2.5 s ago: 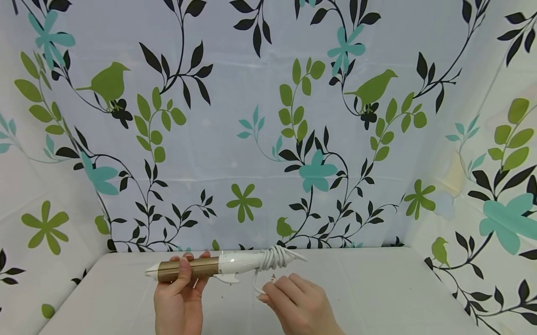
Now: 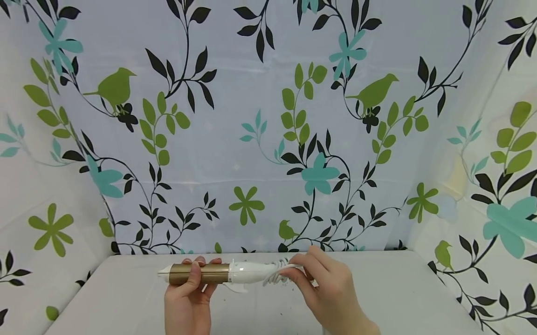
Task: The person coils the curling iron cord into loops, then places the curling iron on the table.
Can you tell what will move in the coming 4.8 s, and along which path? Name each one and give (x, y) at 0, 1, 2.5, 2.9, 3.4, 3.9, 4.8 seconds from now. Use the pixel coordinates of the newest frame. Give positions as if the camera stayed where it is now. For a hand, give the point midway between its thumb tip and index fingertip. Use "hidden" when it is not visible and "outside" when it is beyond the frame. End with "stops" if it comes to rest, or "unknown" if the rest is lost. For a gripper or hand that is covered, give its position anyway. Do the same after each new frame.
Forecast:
right hand: (282, 269) (282, 249) (271, 267) (271, 281) (277, 284) (272, 282) (271, 288)

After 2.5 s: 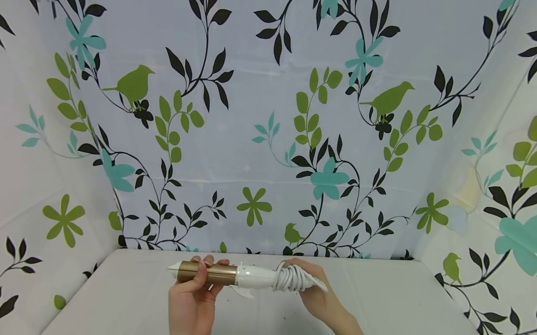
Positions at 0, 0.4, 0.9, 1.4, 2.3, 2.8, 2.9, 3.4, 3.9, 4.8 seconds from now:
white and gold curling iron with cord: (244, 276) (242, 276) (244, 274) (241, 271) (240, 271) (242, 271) (242, 271) (238, 268) (240, 268) (248, 271)
right hand: (278, 269) (278, 284) (284, 287) (279, 284) (279, 291) (272, 296) (273, 299) (273, 293) (271, 310) (283, 298)

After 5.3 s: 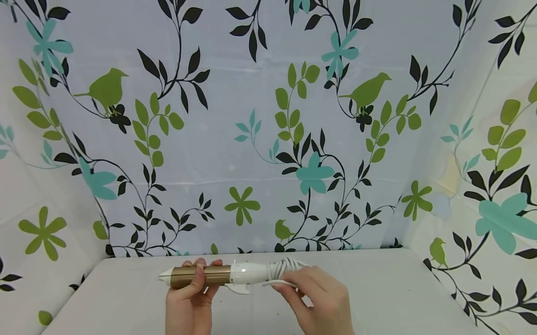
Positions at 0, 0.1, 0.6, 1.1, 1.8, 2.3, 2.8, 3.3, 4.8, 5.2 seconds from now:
white and gold curling iron with cord: (238, 274) (237, 274) (237, 273) (243, 277) (242, 278) (245, 281) (245, 281) (242, 277) (226, 267) (235, 267)
left hand: (195, 262) (194, 263) (194, 263) (199, 263) (199, 263) (200, 264) (200, 264) (197, 263) (181, 265) (191, 263)
right hand: (275, 283) (275, 280) (279, 269) (283, 258) (282, 249) (281, 258) (278, 263) (278, 259) (256, 304) (260, 297)

